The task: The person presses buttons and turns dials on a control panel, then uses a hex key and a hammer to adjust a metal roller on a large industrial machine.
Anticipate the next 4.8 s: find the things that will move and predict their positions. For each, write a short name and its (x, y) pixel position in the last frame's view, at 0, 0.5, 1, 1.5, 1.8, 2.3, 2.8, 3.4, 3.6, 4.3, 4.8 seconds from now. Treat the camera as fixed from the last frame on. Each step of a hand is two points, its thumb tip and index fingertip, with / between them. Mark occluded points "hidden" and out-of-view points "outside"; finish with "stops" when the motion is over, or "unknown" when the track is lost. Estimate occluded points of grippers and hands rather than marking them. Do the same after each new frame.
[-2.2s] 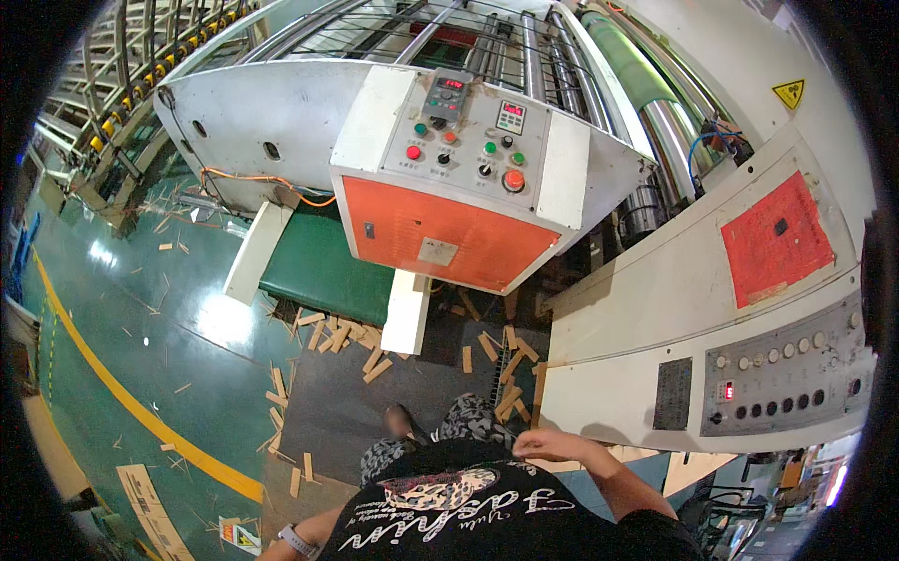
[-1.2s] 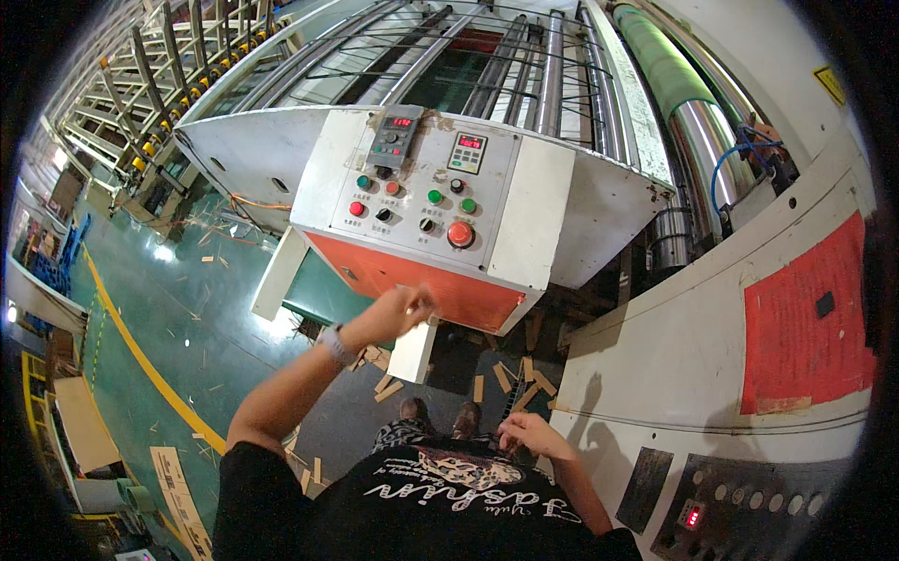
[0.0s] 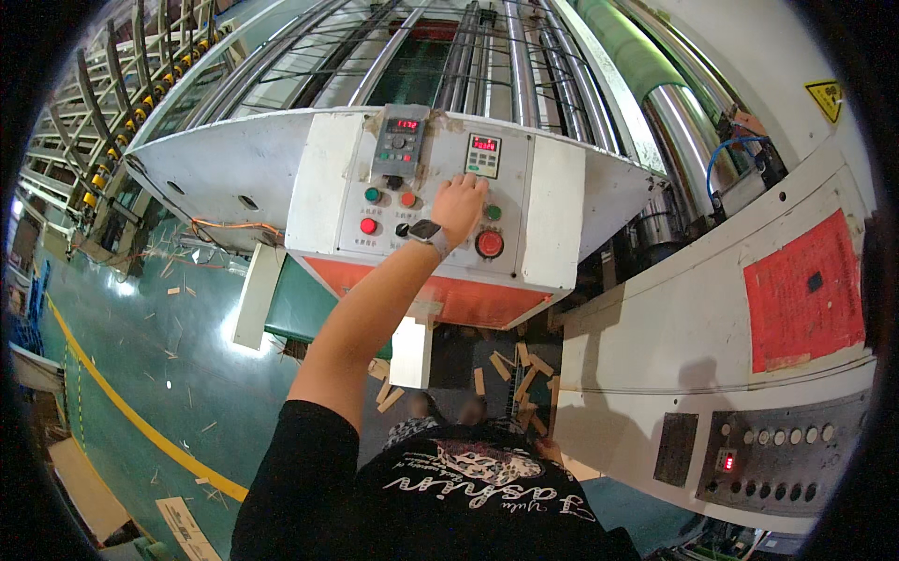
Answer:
left hand: (480, 202)/(477, 188) (473, 192)/(466, 179) (403, 186)/(396, 168) (399, 176)/(398, 173) (398, 167)/(394, 165) (399, 161)/(396, 160) (408, 167)/(403, 168) (413, 171)/(408, 172) (406, 179)/(401, 173) (399, 169)/(391, 171) (398, 164)/(387, 168)
right hand: (534, 441)/(535, 445) (536, 428)/(535, 431) (539, 435)/(540, 432) (534, 427)/(532, 431) (601, 413)/(589, 418) (686, 406)/(676, 400) (717, 432)/(707, 424) stops

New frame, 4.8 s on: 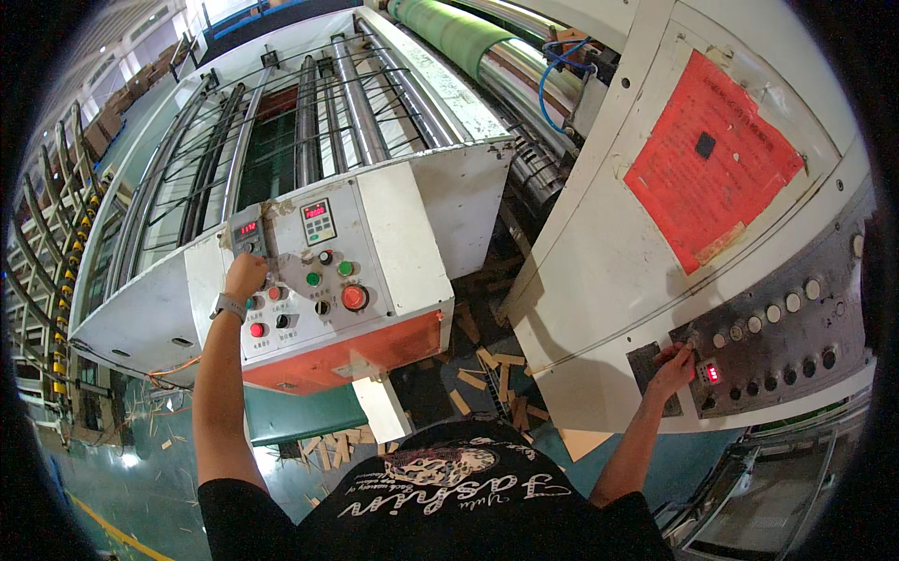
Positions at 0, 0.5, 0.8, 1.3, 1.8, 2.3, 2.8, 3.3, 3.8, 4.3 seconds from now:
left hand: (263, 262)/(258, 269) (265, 264)/(259, 270) (266, 259)/(259, 268) (270, 262)/(267, 268) (268, 265)/(265, 271) (269, 272)/(265, 262) (268, 286)/(263, 261) (299, 315)/(290, 320) (338, 295)/(338, 307) (223, 360)/(216, 376)
right hand: (689, 344)/(675, 346) (688, 342)/(673, 340) (690, 342)/(677, 343) (696, 340)/(680, 344) (692, 341)/(679, 338) (687, 341)/(678, 337) (619, 295)/(612, 298) (547, 299)/(543, 306) (473, 272)/(472, 274) (446, 256)/(452, 237)

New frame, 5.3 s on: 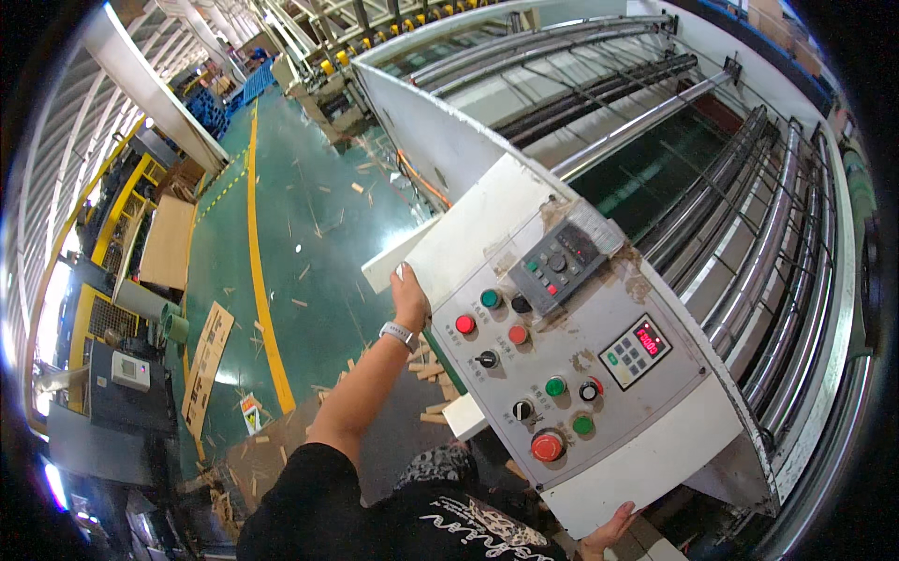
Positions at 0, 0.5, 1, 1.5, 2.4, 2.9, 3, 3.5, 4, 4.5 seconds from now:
white roller machine section with orange control box: (604, 252) (618, 237) (595, 225) (596, 232) (596, 238) (592, 238) (590, 231) (588, 232) (580, 230) (571, 215)
left hand: (410, 263)/(415, 265) (423, 263)/(421, 261) (411, 251)/(410, 257) (403, 252)/(407, 259) (401, 247)/(410, 255) (391, 246)/(400, 253) (393, 245)/(404, 252) (390, 245)/(400, 253) (389, 242)/(396, 250) (379, 237)/(390, 244)
right hand: (631, 500)/(643, 486) (643, 487)/(660, 474) (631, 495)/(654, 473) (630, 501)/(656, 484) (615, 505)/(652, 486) stops

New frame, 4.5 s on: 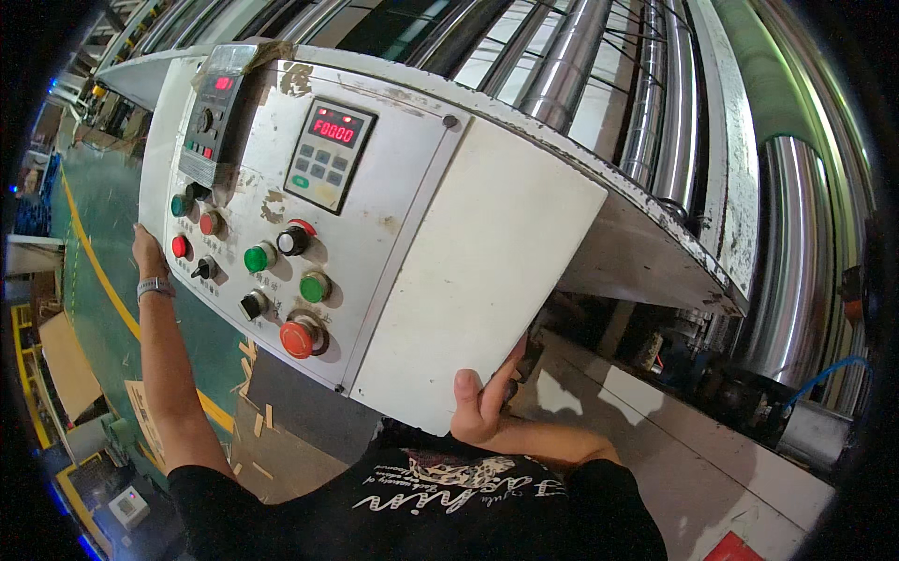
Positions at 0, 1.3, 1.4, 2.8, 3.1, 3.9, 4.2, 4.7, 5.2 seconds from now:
white roller machine section with orange control box: (302, 77) (335, 54) stops
left hand: (138, 223)/(155, 220) (246, 5)/outside outside (597, 179)/(589, 186) (668, 74)/(661, 76) (618, 135)/(608, 129) (612, 123)/(601, 115) stops
right hand: (464, 374)/(515, 320) (588, 406)/(583, 408) (591, 423)/(586, 425) (684, 214)/(679, 220) (705, 180)/(702, 187) (712, 165)/(714, 170) (714, 154)/(717, 157) (713, 156)/(714, 159) (711, 148)/(713, 152)

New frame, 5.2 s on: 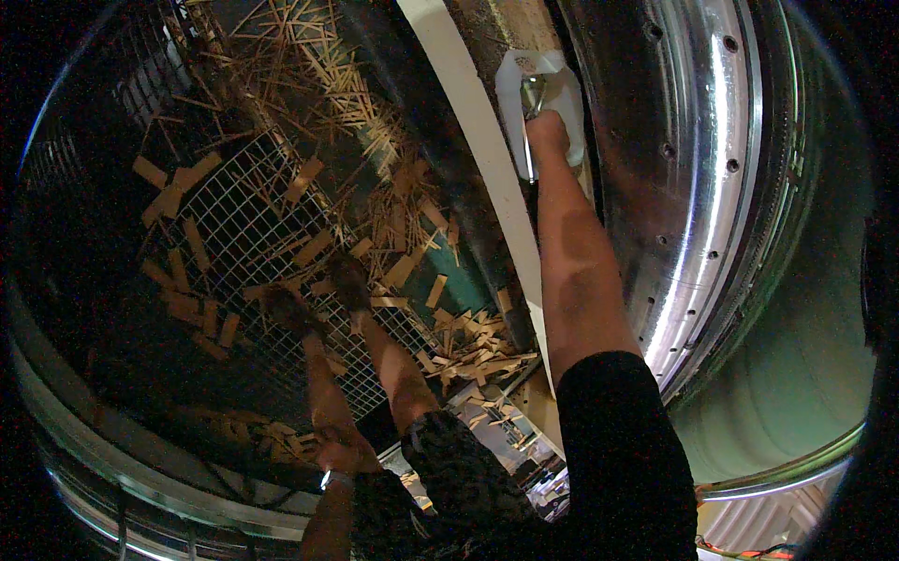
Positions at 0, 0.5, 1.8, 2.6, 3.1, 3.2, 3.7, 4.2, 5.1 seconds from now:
long silver hex key: (538, 104) (543, 113) (498, 22) hidden hidden hidden hidden hidden hidden
left hand: (349, 431)/(319, 422) (349, 429)/(318, 418) (297, 425)/(302, 399) unknown
right hand: (528, 118)/(536, 121) (537, 128)/(551, 122) (471, 35)/(491, 38) unknown

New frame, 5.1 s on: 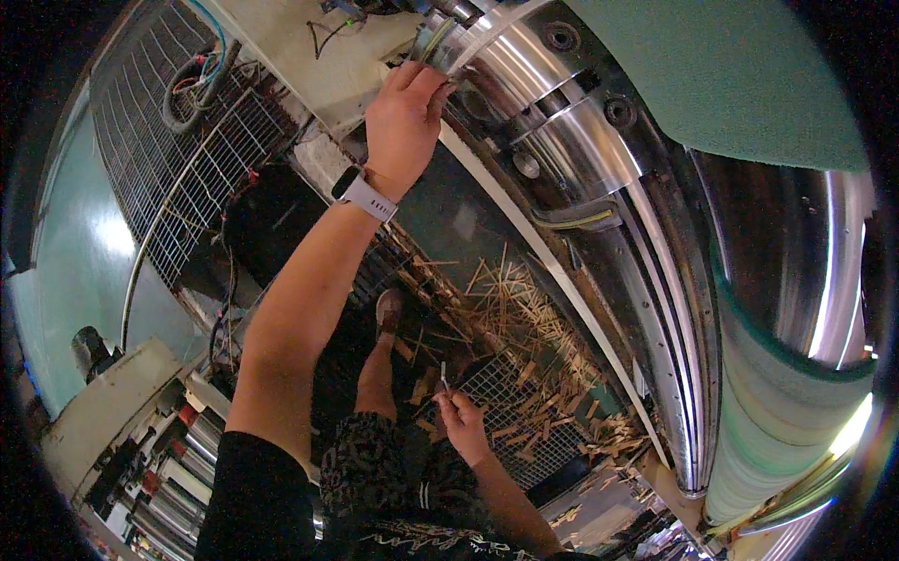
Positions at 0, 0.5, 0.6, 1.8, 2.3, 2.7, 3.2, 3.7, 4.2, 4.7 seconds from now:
long silver hex key: (445, 380) (439, 374) (437, 374) (504, 329) (566, 273) (608, 312) (645, 350) (571, 287) (469, 176) (474, 153)
small metal hex key: (454, 84) (456, 72) (456, 71) (482, 320) hidden hidden hidden hidden hidden hidden
left hand: (446, 87)/(443, 78) (445, 86)/(452, 70) (441, 85)/(448, 68) (481, 319)/(479, 319) (514, 218)/(515, 207) (506, 202)/(508, 192) (510, 196)/(506, 181) (522, 209)/(516, 192) stops
right hand: (441, 399)/(437, 397) (434, 396)/(432, 394) (434, 394)/(430, 390) (493, 339)/(500, 333) (562, 283)/(566, 280) (608, 289)/(621, 284) (649, 352)/(650, 354) (564, 289)/(566, 285) (472, 173)/(470, 169) (483, 150)/(480, 146)

